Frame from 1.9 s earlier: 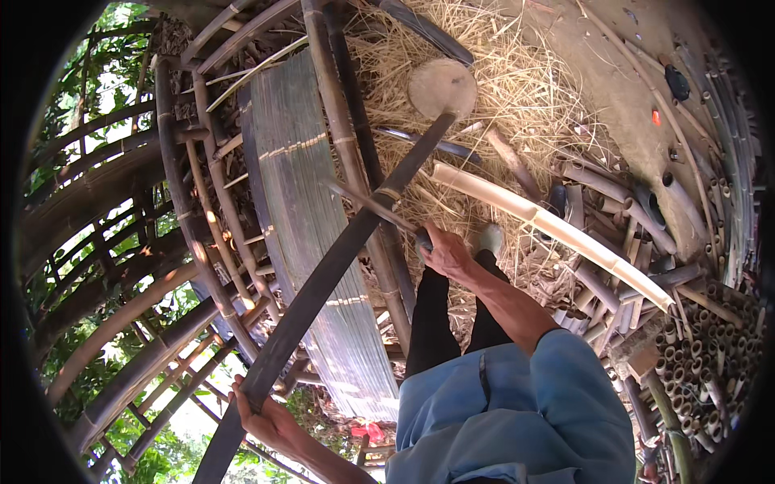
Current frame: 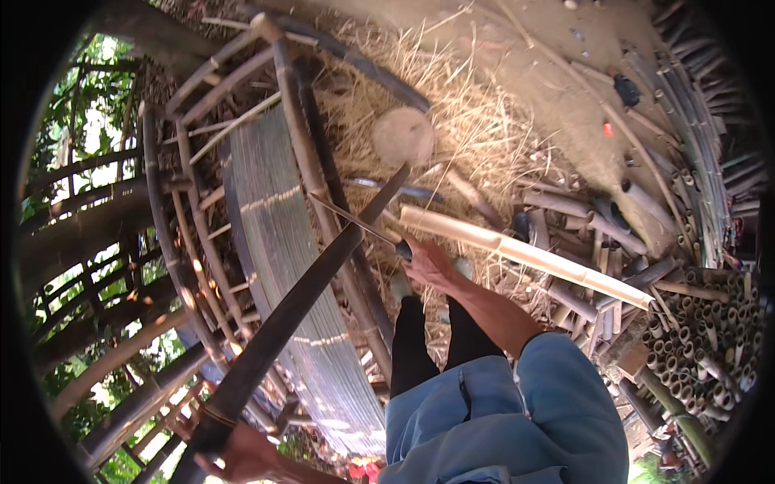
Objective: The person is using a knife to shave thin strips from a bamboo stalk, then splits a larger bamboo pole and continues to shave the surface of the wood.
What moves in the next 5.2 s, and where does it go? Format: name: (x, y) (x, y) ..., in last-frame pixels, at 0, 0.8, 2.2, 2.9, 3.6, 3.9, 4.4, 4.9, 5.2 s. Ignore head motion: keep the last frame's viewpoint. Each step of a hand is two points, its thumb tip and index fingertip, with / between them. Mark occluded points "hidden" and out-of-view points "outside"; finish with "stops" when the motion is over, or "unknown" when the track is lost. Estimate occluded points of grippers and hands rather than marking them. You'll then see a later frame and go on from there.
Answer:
machete with black handle: (369, 229) (475, 278) (298, 297) (266, 320) (300, 289) (303, 289) (313, 308) (348, 367) (393, 367)
long dark bamboo slat: (309, 290) hidden (228, 387) (245, 389) (227, 396) (233, 402) (287, 403) (360, 450) outside
right hand: (406, 262)/(405, 241) (479, 312)/(492, 297) (328, 325)/(337, 309) (319, 346)/(324, 326) (328, 327)/(330, 308) (330, 323)/(332, 303) (340, 343)/(342, 321) (391, 386)/(398, 365) (433, 389)/(439, 364)

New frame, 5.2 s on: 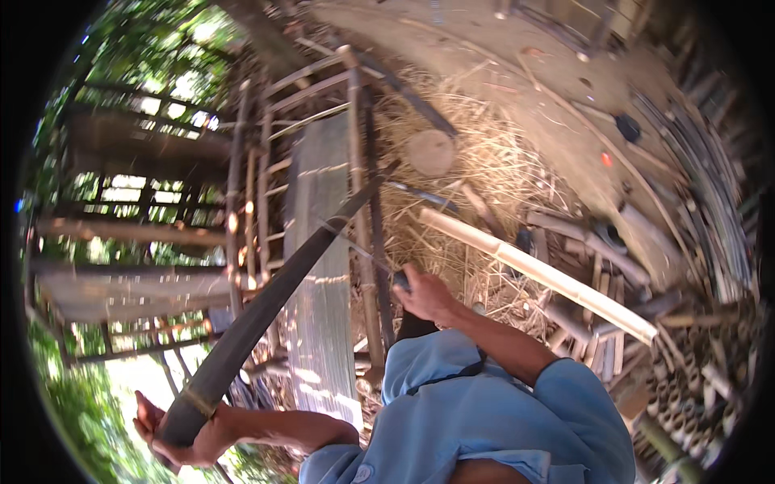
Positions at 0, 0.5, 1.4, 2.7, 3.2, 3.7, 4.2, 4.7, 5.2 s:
machete with black handle: (367, 254) (373, 245) (324, 259) (316, 366) (327, 362) (357, 347) (353, 334) (355, 326) (344, 325)
long dark bamboo slat: (294, 269) (305, 262) (293, 294) (350, 309) (349, 311) (365, 274) (384, 277) (379, 295) (365, 299)
left hand: (160, 411)/(135, 424) (156, 470)/(148, 436) (242, 387)/(244, 338) (330, 432)/(325, 371) (346, 440)/(335, 393) (305, 425)/(301, 383) (309, 422)/(299, 376) (327, 427)/(319, 383) (315, 425)/(305, 385)
right hand: (394, 289)/(404, 270) (393, 276)/(404, 261) (384, 325)/(393, 296) (406, 390)/(410, 367) (412, 378)/(417, 357) (408, 384)/(414, 353) (411, 393)/(421, 366) (411, 398)/(416, 366) (403, 395)/(411, 365)

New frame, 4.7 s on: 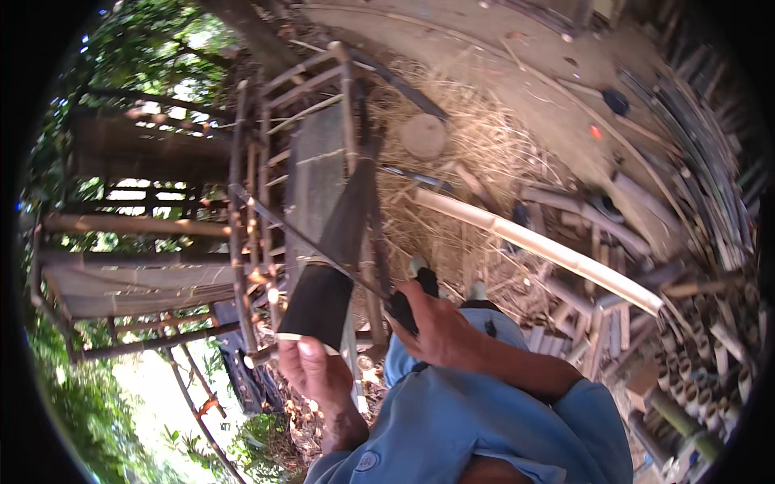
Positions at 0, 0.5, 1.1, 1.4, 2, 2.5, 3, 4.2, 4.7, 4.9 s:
machete with black handle: (333, 263) (324, 264) (312, 277) (379, 210) (403, 145) (263, 203) (223, 253) (407, 130) (290, 61) (231, 96)
long dark bamboo slat: (348, 218) (337, 224) (324, 220) (300, 194) (230, 184) (228, 263) (235, 271) (221, 155) (262, 120) (254, 142)
left hand: (298, 350)/(295, 310) (287, 349)/(283, 316) (273, 342)/(269, 312) (251, 273)/(234, 276) (168, 231)/(174, 179) (206, 312)/(236, 307) (227, 318)/(253, 292) (184, 146)/(164, 135) (256, 119)/(219, 106) (246, 139)/(211, 128)
right hand: (392, 340)/(394, 301) (384, 337)/(390, 302) (387, 327)/(389, 295) (413, 278)/(422, 254) (438, 231)/(449, 207) (337, 262)/(335, 222) (313, 306)/(302, 263) (429, 194)/(440, 185) (373, 193)/(376, 121) (340, 214)/(321, 140)

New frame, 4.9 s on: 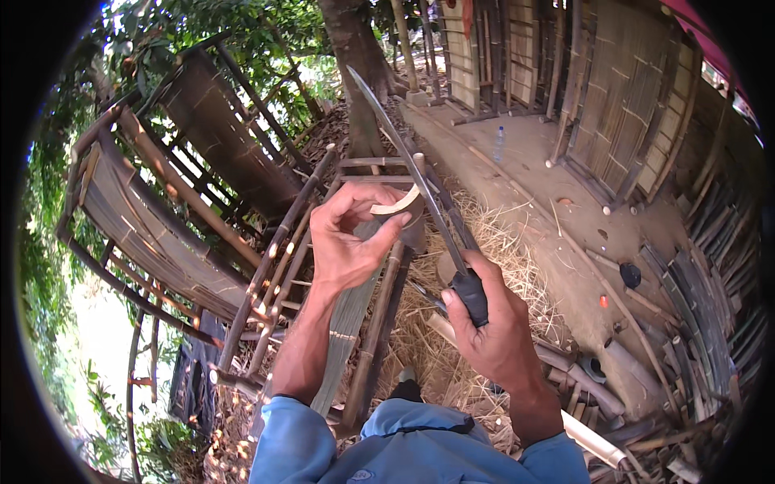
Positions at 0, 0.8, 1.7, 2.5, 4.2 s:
machete with black handle: (424, 194) (410, 216) (443, 203) (453, 210) (417, 149)
long dark bamboo slat: (411, 226) (413, 233) (443, 224) (458, 227) (397, 147)
left hand: (402, 219)/(391, 198) (402, 228)/(395, 208) (430, 217)/(427, 196) (432, 224)/(429, 196) outside
right hand: (451, 297)/(463, 252) (442, 307)/(451, 261) (471, 294)/(486, 263) (477, 299)/(493, 271) (430, 186)/(445, 172)

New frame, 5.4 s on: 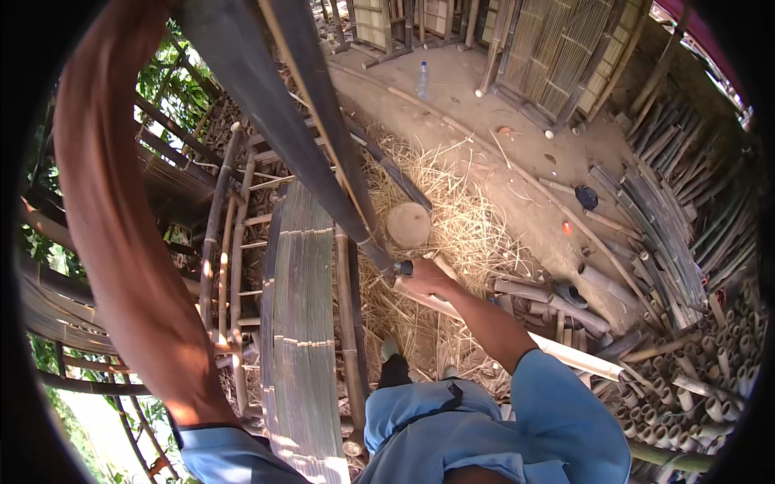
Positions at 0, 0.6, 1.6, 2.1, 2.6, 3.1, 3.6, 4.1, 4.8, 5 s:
machete with black handle: (385, 263) (373, 248) (392, 241) (394, 229) (405, 310) (404, 310) (409, 307) (409, 154) (437, 148) (419, 151)
long dark bamboo slat: (341, 151) (299, 138) (368, 185) (379, 182) (363, 187) (357, 182) (356, 177) (383, 147) (424, 134) (385, 132)
narrow split bamboo strip: (303, 157) (303, 174) (373, 215) (382, 221) (342, 239) (338, 244) (353, 244) (350, 200) (348, 177) (362, 158)
right hand: (403, 284)/(409, 282) (387, 276)/(400, 262) (415, 267)/(417, 248) (400, 256)/(409, 251) (407, 320)/(412, 325) (419, 321)/(424, 313) (432, 325)/(436, 319) (383, 215)/(397, 202) (398, 213)/(414, 200) (384, 213)/(401, 202)

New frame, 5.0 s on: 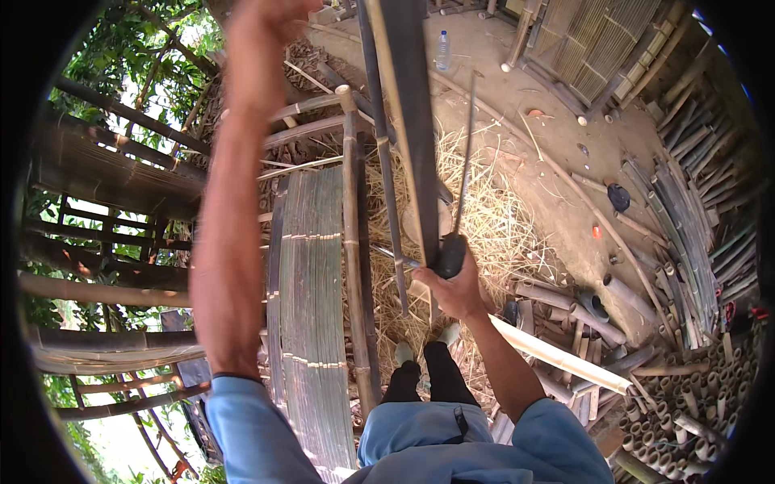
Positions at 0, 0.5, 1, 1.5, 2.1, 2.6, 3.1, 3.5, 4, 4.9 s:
machete with black handle: (464, 181) (396, 249) (529, 278) (536, 299) (527, 316) (530, 302) (672, 464) outside outside outside
long dark bamboo slat: (418, 151) (275, 212) (246, 371) (341, 308) outside (496, 451) outside outside outside outside
narrow split bamboo strip: (384, 151) (387, 187) stops
left hand: outside (307, 371)/(312, 359) (369, 403)/(366, 397) (394, 448)/(385, 440) unknown
right hand: (414, 268)/(436, 249) (368, 304)/(390, 274) (509, 336)/(516, 327) (521, 353)/(526, 346) (515, 364)/(523, 357) (520, 366)/(532, 344) outside/(628, 466) outside outside outside

